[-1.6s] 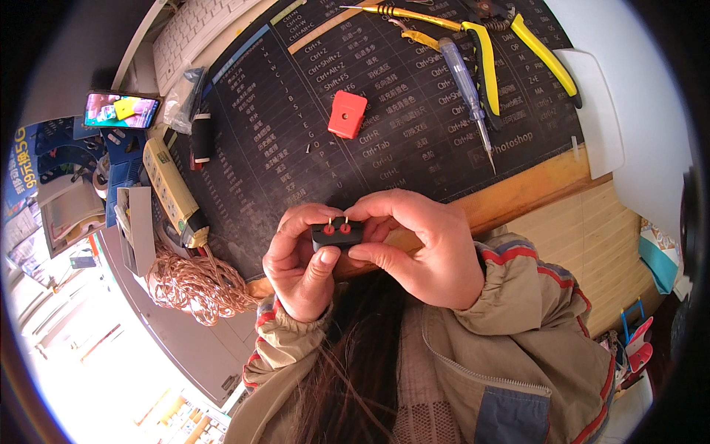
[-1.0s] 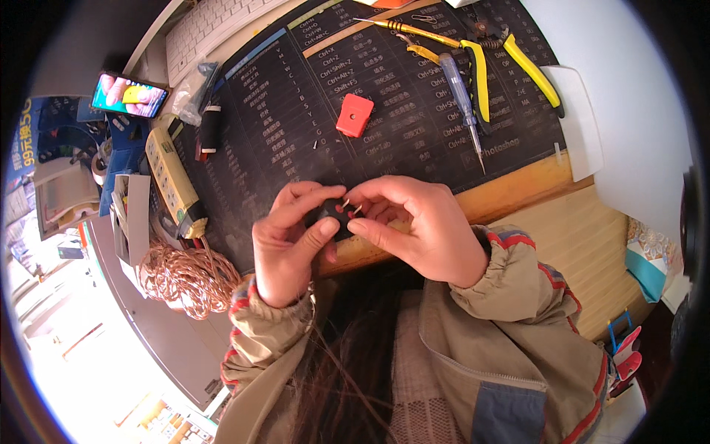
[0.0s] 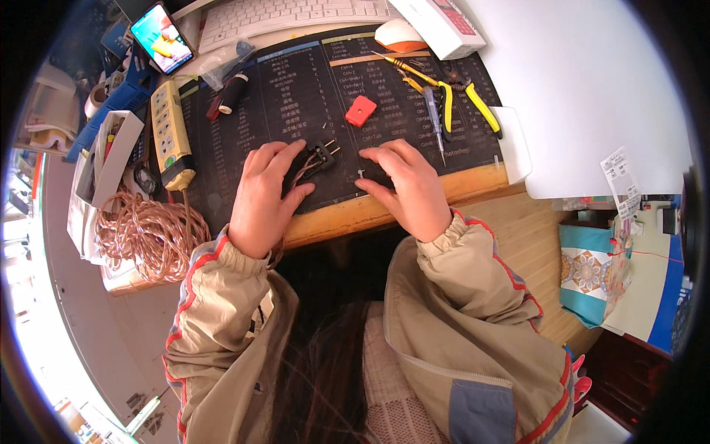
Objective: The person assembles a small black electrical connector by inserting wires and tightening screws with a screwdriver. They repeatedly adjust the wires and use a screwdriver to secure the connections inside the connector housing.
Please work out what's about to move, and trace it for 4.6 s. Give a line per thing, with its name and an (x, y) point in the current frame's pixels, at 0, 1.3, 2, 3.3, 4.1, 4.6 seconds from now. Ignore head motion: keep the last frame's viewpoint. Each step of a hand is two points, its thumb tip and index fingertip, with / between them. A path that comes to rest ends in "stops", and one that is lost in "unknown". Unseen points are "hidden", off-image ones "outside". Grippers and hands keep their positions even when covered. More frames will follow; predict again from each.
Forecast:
gold precision screwdriver: (408, 69) (409, 65) (401, 68) (410, 71) (387, 143) (387, 145)
left hand: (304, 189)/(301, 147) (309, 242)/(300, 210) (300, 233)/(294, 206) (315, 132)/(321, 124) (291, 178)/(295, 146) (302, 178)/(305, 147)
right hand: (364, 184)/(368, 160) (426, 84)/(429, 78) (407, 78)/(409, 72) (434, 87)/(440, 81) (442, 119)/(432, 88) (421, 146)/(422, 103)

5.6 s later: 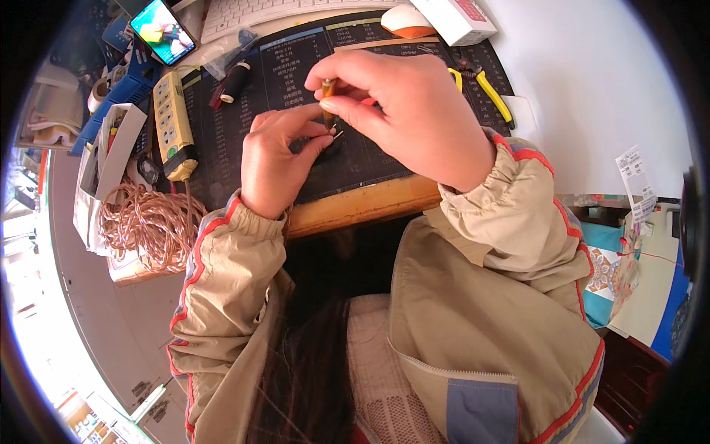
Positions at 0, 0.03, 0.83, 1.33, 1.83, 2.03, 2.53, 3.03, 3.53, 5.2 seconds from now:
gold precision screwdriver: (330, 102) (328, 102) (324, 104) (319, 107) (301, 123) (314, 112) (293, 117) (315, 108) (299, 116) (307, 125)
left hand: (323, 137)/(326, 107) (325, 138)/(327, 110) (318, 157)/(307, 118) (333, 160)/(317, 126) (335, 158)/(320, 127) stops
right hand: (330, 98)/(315, 76) (327, 101)/(313, 80) (324, 106)/(313, 88) (330, 112)/(323, 91) (330, 133)/(295, 108) (338, 112)/(319, 97) (316, 120)/(302, 101) (332, 117)/(332, 102) (305, 127)/(315, 101) (325, 115)/(327, 99)

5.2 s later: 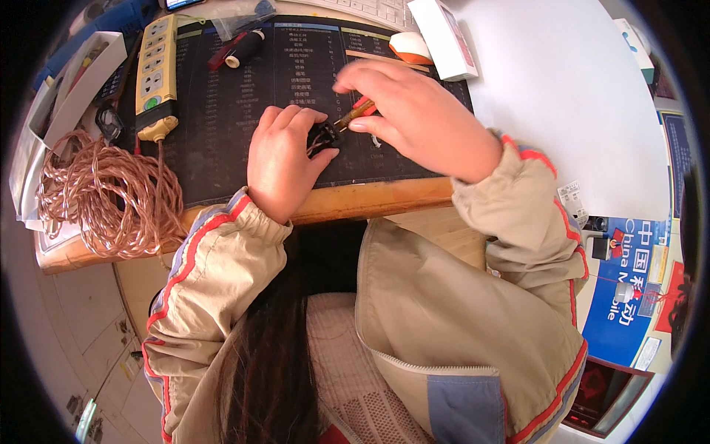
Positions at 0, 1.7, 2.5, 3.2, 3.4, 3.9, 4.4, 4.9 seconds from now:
black two-pin plug with cord: (325, 134) (324, 137) (325, 140) (310, 127) stops
gold precision screwdriver: (357, 112) (395, 105) (398, 101) (381, 94) stops
clear blue tester screwdriver: hidden hidden (421, 105) (424, 114) (425, 116) (440, 101) (366, 105) (355, 103)
left hand: (324, 151)/(320, 119) (297, 172)/(297, 142) (296, 150)/(304, 137) (300, 146)/(298, 135) (299, 149)/(300, 136) (303, 140)/(299, 134) (301, 144)/(297, 142) (299, 148)/(296, 143)
right hand: (347, 108)/(357, 94) (396, 87)/(394, 77) (401, 131)/(409, 118) (372, 111)/(390, 101) (402, 103)/(420, 101) (438, 98)/(459, 62) (355, 113)/(374, 71) (343, 116)/(354, 79)

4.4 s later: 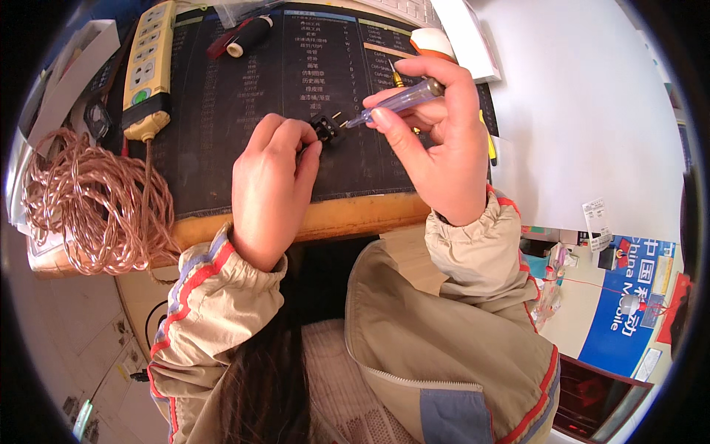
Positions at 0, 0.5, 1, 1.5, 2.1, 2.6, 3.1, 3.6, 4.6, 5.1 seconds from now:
clear blue tester screwdriver: (390, 104) (379, 102) (367, 91) (367, 92) (353, 71) (374, 94) hidden hidden (362, 112) (382, 115)
left hand: (312, 147)/(307, 144) (309, 151)/(306, 146) (305, 153)/(304, 146) (308, 148)/(306, 143) (301, 151)/(301, 145) (298, 156)/(300, 149) (330, 150)/(314, 122) (325, 155)/(308, 127) (295, 150)/(298, 140) (295, 155)/(301, 141)
right hand: (378, 113)/(402, 65) (364, 116)/(380, 73) (349, 104)/(367, 71) (336, 118)/(360, 84) (329, 90)/(368, 74) (365, 109)/(382, 87) (343, 111)/(372, 90) (340, 121)/(344, 90) (350, 117)/(351, 110) (353, 145)/(342, 133)

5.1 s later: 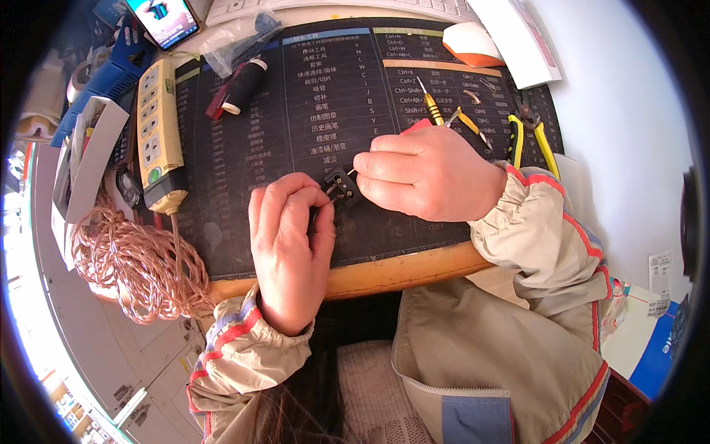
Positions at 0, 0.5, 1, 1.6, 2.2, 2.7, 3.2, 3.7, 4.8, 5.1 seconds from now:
black two-pin plug with cord: (338, 185) (344, 184) (357, 192) (364, 192) (366, 204) (380, 210) (396, 212) (398, 215) (400, 214) (391, 217)
clear blue tester screwdriver: (406, 161) (428, 178) (462, 205) hidden hidden (486, 210) (471, 239) (442, 246) (447, 237) (441, 249)
left hand: (320, 209)/(321, 198) (323, 207)/(325, 192) (339, 212)/(336, 201) (341, 209)/(340, 200) (340, 224)/(346, 206) (366, 231)/(355, 188) (388, 239)/(389, 189) stops
right hand: (384, 191)/(368, 182) (385, 183)/(364, 171) (485, 231)/(467, 172) (393, 189)/(400, 182) (405, 220)/(399, 213) (435, 201)/(464, 190) (483, 249)/(485, 221) (465, 266)/(460, 257) (427, 233)/(438, 197) (434, 275)/(393, 257)

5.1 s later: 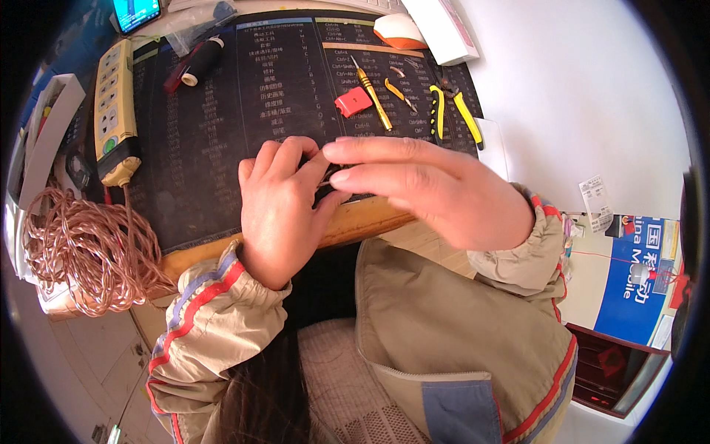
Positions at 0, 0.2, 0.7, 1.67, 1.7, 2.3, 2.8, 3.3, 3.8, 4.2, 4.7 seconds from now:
clear blue tester screwdriver: (386, 177) (384, 182) (397, 169) (381, 189) (382, 189) (364, 185) (405, 208) (391, 190) (416, 199) (409, 193) (410, 197)
right hand: (382, 206)/(347, 180) (358, 197)/(364, 155) (390, 161)/(393, 138) (411, 212)/(412, 204) (410, 211)/(411, 204) (403, 224)/(403, 208) (385, 218)/(386, 194) (371, 197)/(374, 156) (402, 205)/(411, 200) (396, 202)/(405, 191) (401, 204)/(383, 187)

